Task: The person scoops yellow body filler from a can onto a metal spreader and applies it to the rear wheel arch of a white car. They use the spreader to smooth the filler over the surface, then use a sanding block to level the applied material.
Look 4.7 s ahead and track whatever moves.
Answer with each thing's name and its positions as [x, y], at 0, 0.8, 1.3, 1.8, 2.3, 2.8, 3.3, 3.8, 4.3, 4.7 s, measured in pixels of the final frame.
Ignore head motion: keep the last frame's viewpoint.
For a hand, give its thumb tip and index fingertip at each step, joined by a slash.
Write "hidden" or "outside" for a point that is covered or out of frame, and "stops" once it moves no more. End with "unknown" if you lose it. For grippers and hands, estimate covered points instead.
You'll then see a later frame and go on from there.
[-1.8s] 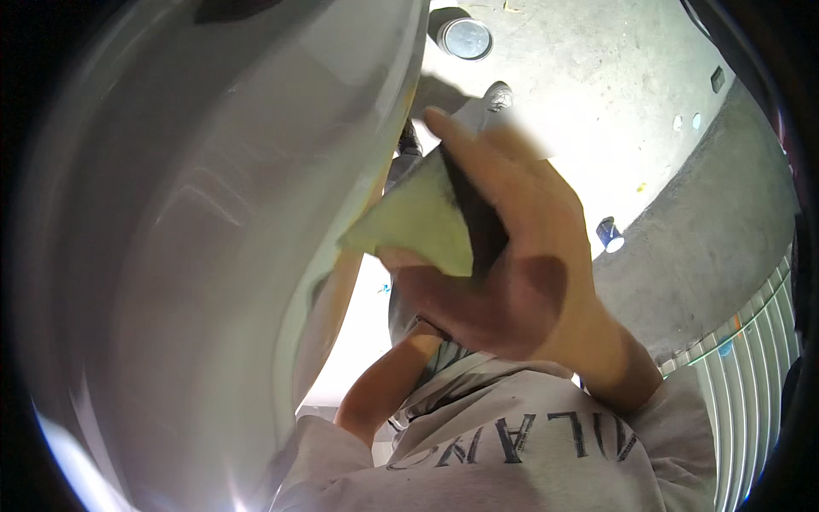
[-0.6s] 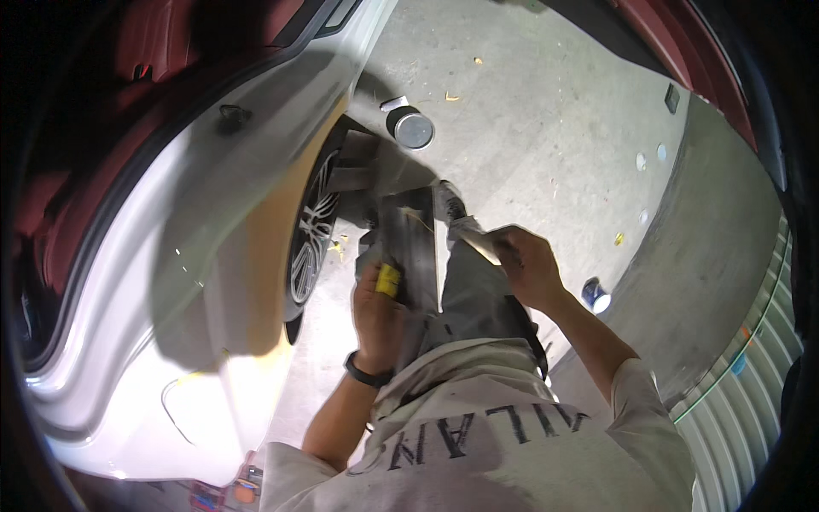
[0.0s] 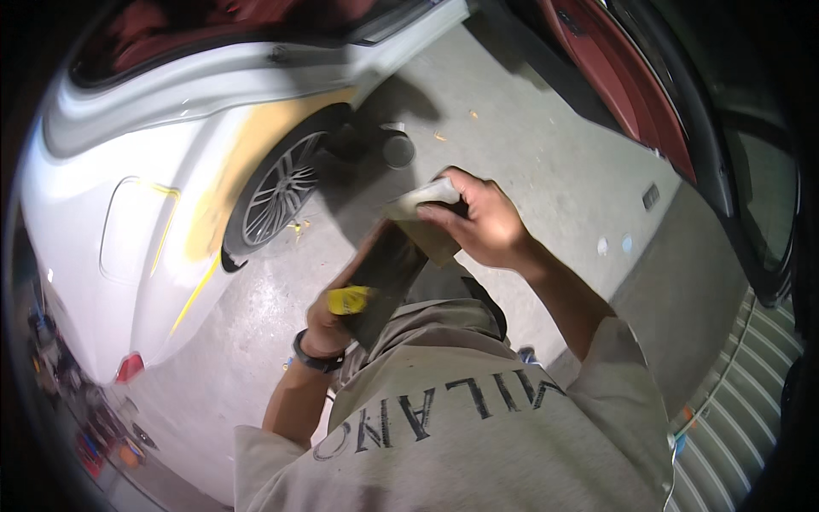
pale plastic filler spreader: [429, 215] [405, 457] [547, 358] [584, 374] [551, 431] [552, 441] [558, 433] [628, 377] [625, 401] [620, 415]
rectangular steel spreader: [380, 278] [365, 472] [518, 417] [554, 413] [584, 389] [549, 425] [524, 441] [539, 430] [531, 435] [547, 454]
left hand: [357, 295]/[392, 230] [379, 500]/[332, 436] [500, 461]/[495, 395] [537, 460]/[532, 374] [530, 479]/[564, 400] [518, 486]/[531, 425] [489, 494]/[502, 466] [518, 485]/[506, 422] [500, 483]/[493, 429] [505, 503]/[543, 450]
right hand: [423, 217]/[429, 197] [401, 451]/[398, 433] [533, 391]/[541, 348] [579, 385]/[595, 352] [550, 422]/[563, 388] [549, 443]/[555, 415] [555, 442]/[565, 421] [618, 391]/[635, 363] [626, 399]/[641, 384] [626, 430]/[607, 406]

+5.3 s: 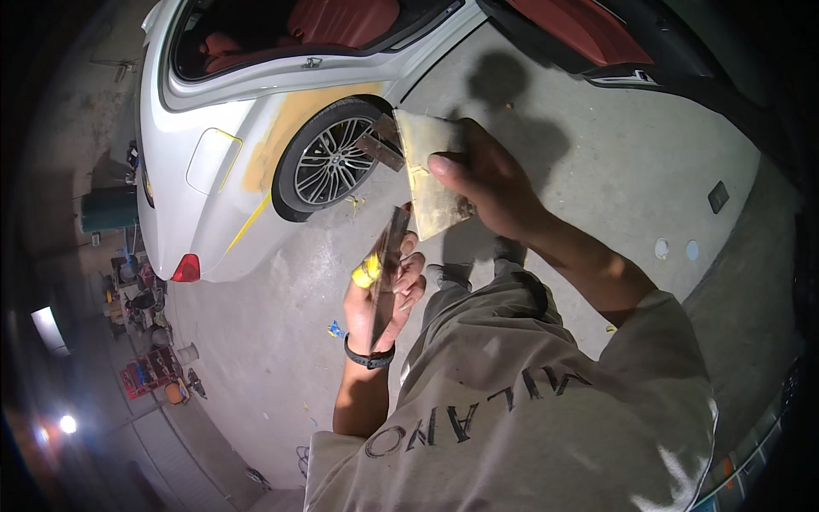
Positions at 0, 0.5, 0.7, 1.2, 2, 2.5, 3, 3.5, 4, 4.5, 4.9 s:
pale plastic filler spreader: [431, 173] [377, 293] [412, 184] [402, 250] [437, 170] [424, 228] [446, 238] [447, 213] [444, 223] [450, 213] [424, 240]
rectangular steel spreader: [386, 273] [377, 216] [347, 240] [339, 232] [375, 233] [367, 212] [384, 212] [377, 224] [367, 219] [364, 207] [347, 216]
left hand: [371, 264]/[405, 223] [360, 234]/[381, 211] [327, 225]/[326, 205] [347, 231]/[302, 220] [350, 223]/[354, 207] [366, 215]/[344, 191] [381, 210]/[369, 189] [364, 212]/[373, 196] [360, 210]/[362, 187] [344, 202]/[327, 183] [341, 213]/[310, 195]
right hand: [429, 170]/[429, 149] [389, 272]/[381, 237] [420, 190]/[424, 166] [409, 260]/[404, 253] [445, 194]/[449, 214] [431, 242]/[427, 235] [455, 255]/[468, 250] [451, 216]/[445, 218] [446, 227]/[438, 220] [434, 232]/[420, 208] [424, 242]/[396, 212]

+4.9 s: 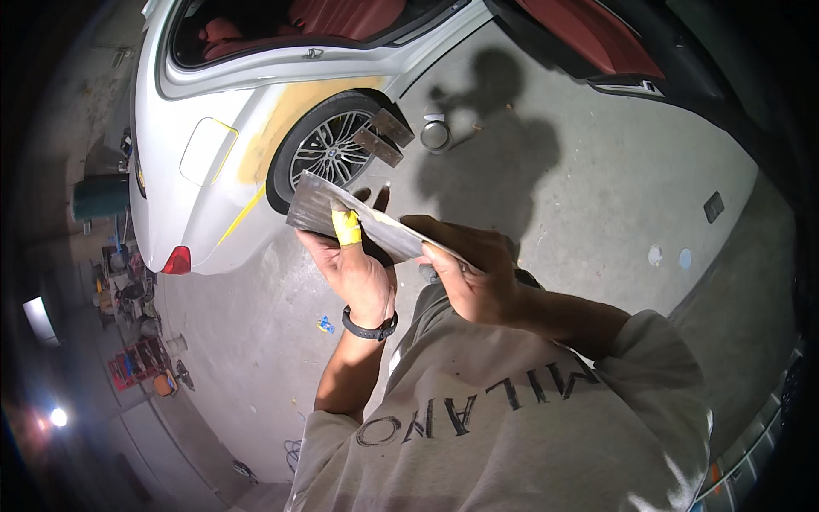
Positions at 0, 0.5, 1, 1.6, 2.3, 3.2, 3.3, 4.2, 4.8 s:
pale plastic filler spreader: [433, 247] [430, 229] [471, 202] [489, 218] [453, 280] [461, 231] [488, 137] [401, 199] [389, 182]
rectangular steel spreader: [351, 218] [367, 223] [406, 228] [438, 223] [389, 226] [408, 213] [435, 244] [409, 236] [329, 189]
left hand: [344, 214]/[312, 194] [362, 217]/[335, 189] [394, 221]/[383, 188] [439, 216]/[418, 181] [368, 215]/[360, 183] [389, 202]/[390, 169] [420, 222]/[432, 190] [386, 213]/[403, 192] [317, 189]/[326, 160]
right hand: [432, 249]/[405, 217] [442, 253]/[463, 253] [480, 201]/[468, 191] [476, 191]/[448, 189] [440, 255]/[442, 241] [442, 226]/[479, 203] [467, 130]/[491, 141] [408, 186]/[412, 181] [391, 197]/[374, 178]

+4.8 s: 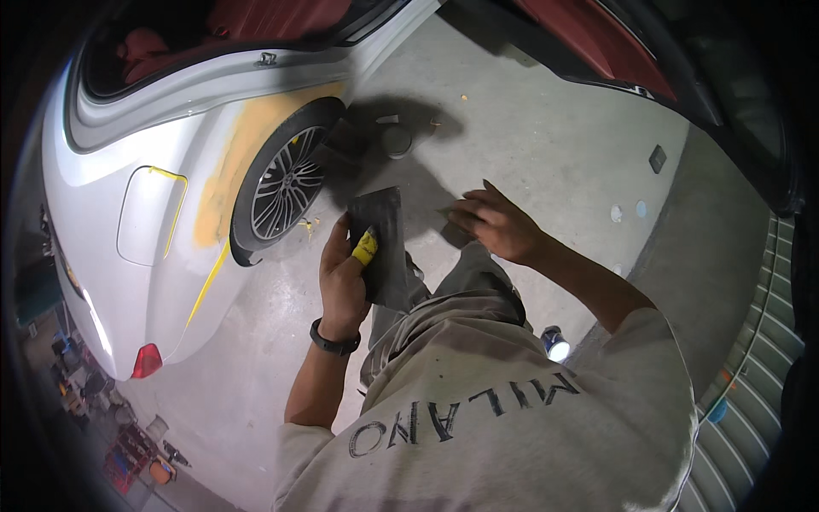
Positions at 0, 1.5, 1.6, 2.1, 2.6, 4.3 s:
pale plastic filler spreader: [458, 225] [364, 172] [359, 173] [345, 191] [293, 124] [309, 90]
rectangular steel spreader: [381, 246] [376, 200] [365, 201] [299, 191] [256, 208] [246, 225]
left hand: [364, 249]/[361, 205] [377, 190]/[378, 186] [363, 189]/[365, 186] [302, 194]/[286, 178] [256, 210]/[242, 199] [247, 231]/[230, 222]
right hand: [461, 242]/[441, 222] [367, 168]/[363, 152] [364, 170]/[358, 155] [342, 184]/[345, 169] [297, 119]/[307, 103] [304, 93]/[325, 83]

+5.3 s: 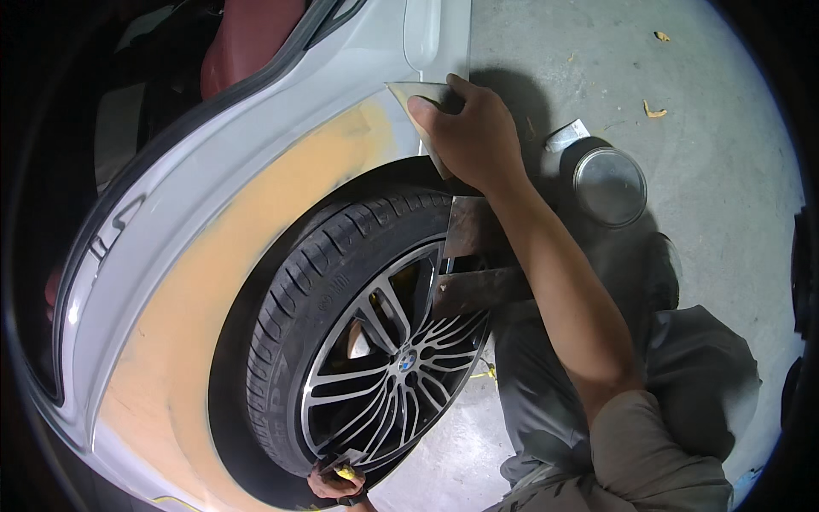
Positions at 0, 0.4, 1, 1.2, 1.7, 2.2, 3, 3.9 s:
pale plastic filler spreader: [425, 113] [412, 107] [255, 207] [400, 130] [310, 165] [273, 246] [278, 229] [388, 149]
right hand: [419, 107]/[452, 92] [410, 107]/[438, 115] [267, 213]/[299, 133] [376, 120]/[420, 92] [296, 195]/[349, 122] [286, 251]/[323, 162] [277, 256]/[319, 168] [384, 146]/[430, 117]

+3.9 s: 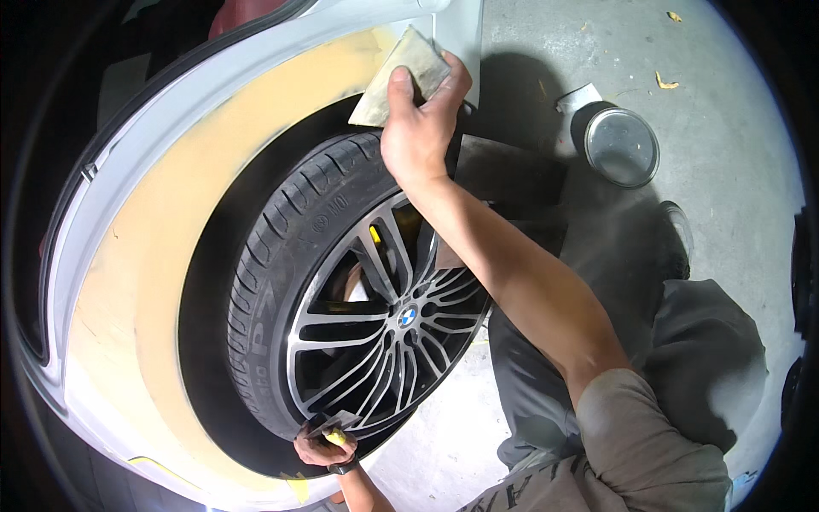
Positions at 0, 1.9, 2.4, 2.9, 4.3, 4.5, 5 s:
pale plastic filler spreader: [401, 79] [328, 82] [350, 72] [396, 79] [430, 64] [427, 54] [301, 92]
rectangular steel spreader: [333, 425] hidden hidden [358, 417] [339, 417] stops
right hand: [397, 74]/[445, 53] [350, 54]/[316, 62] [380, 49]/[360, 46] [415, 66]/[395, 60] [419, 50]/[461, 47] [413, 41]/[438, 47] [268, 105]/[323, 19]

